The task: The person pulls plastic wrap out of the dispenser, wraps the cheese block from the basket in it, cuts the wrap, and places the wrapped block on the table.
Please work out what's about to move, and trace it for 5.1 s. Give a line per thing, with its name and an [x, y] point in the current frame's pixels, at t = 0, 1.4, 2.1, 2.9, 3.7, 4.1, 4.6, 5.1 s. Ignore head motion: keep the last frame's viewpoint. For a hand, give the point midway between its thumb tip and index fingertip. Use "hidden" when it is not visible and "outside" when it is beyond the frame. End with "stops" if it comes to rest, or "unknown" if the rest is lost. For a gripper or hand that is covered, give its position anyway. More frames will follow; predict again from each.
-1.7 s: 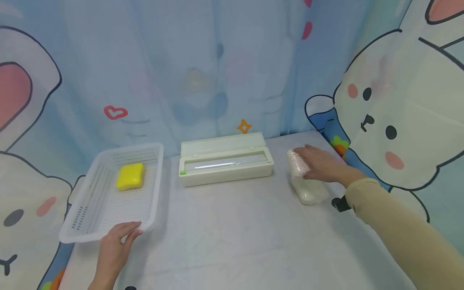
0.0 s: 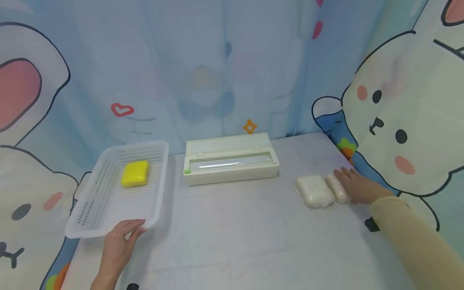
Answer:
wrapped pale pink block: [337, 188] [347, 185] stops
left hand: [161, 222] [215, 170] [207, 168] [208, 164] [208, 164] [206, 162] [202, 159] [200, 154]
right hand: [353, 186] [280, 160] [276, 156] [275, 158] [279, 154] [282, 149] [286, 147] [291, 141]

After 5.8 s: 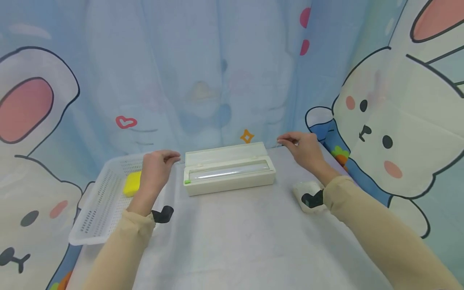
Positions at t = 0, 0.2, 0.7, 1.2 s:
left hand: [194, 157] [192, 156] [188, 153] [185, 151]
right hand: [290, 141] [292, 139] [295, 134] [298, 131]

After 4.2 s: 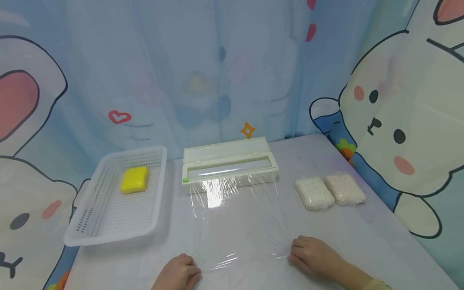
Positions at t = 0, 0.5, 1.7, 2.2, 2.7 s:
left hand: [215, 270] [215, 270] [208, 267] [181, 227] [155, 173]

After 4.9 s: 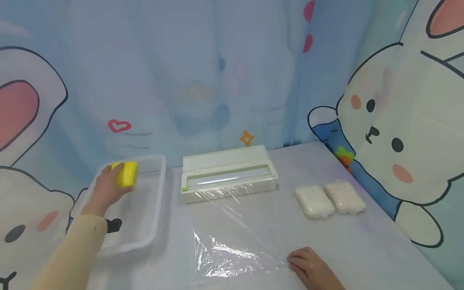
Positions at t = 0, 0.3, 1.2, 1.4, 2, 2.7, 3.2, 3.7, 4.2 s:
yellow cheese block: [125, 175] [142, 175] [231, 212] [240, 225] [244, 236] [242, 233] [240, 229] stops
left hand: [144, 176] [161, 175] [243, 216] [251, 227] [256, 237] [253, 234] [233, 250] [219, 272] [218, 264]

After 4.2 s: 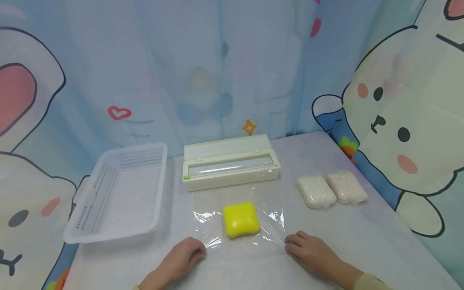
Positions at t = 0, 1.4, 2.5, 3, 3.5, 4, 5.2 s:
yellow cheese block: [241, 220] [241, 220] [241, 220] [241, 220] [241, 220] [242, 217] [235, 191]
clear plastic wrap sheet: [239, 216] [237, 211] [237, 211] [237, 211] [238, 212] [238, 212] [235, 190]
left hand: [219, 252] [218, 226] [221, 233] [220, 235] [225, 228] [242, 226] [233, 186]
right hand: [297, 245] [290, 213] [288, 216] [288, 217] [289, 210] [267, 224] [260, 180]

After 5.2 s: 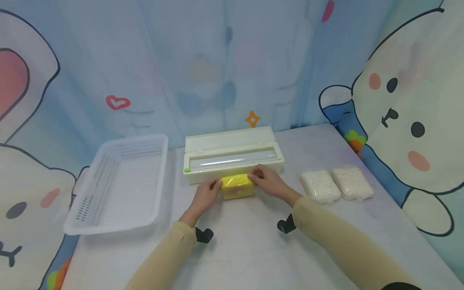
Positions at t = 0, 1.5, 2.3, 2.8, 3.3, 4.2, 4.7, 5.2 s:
left hand: [235, 180] [237, 180] [238, 180] [238, 180] [234, 179] [236, 180] [236, 180] [217, 171]

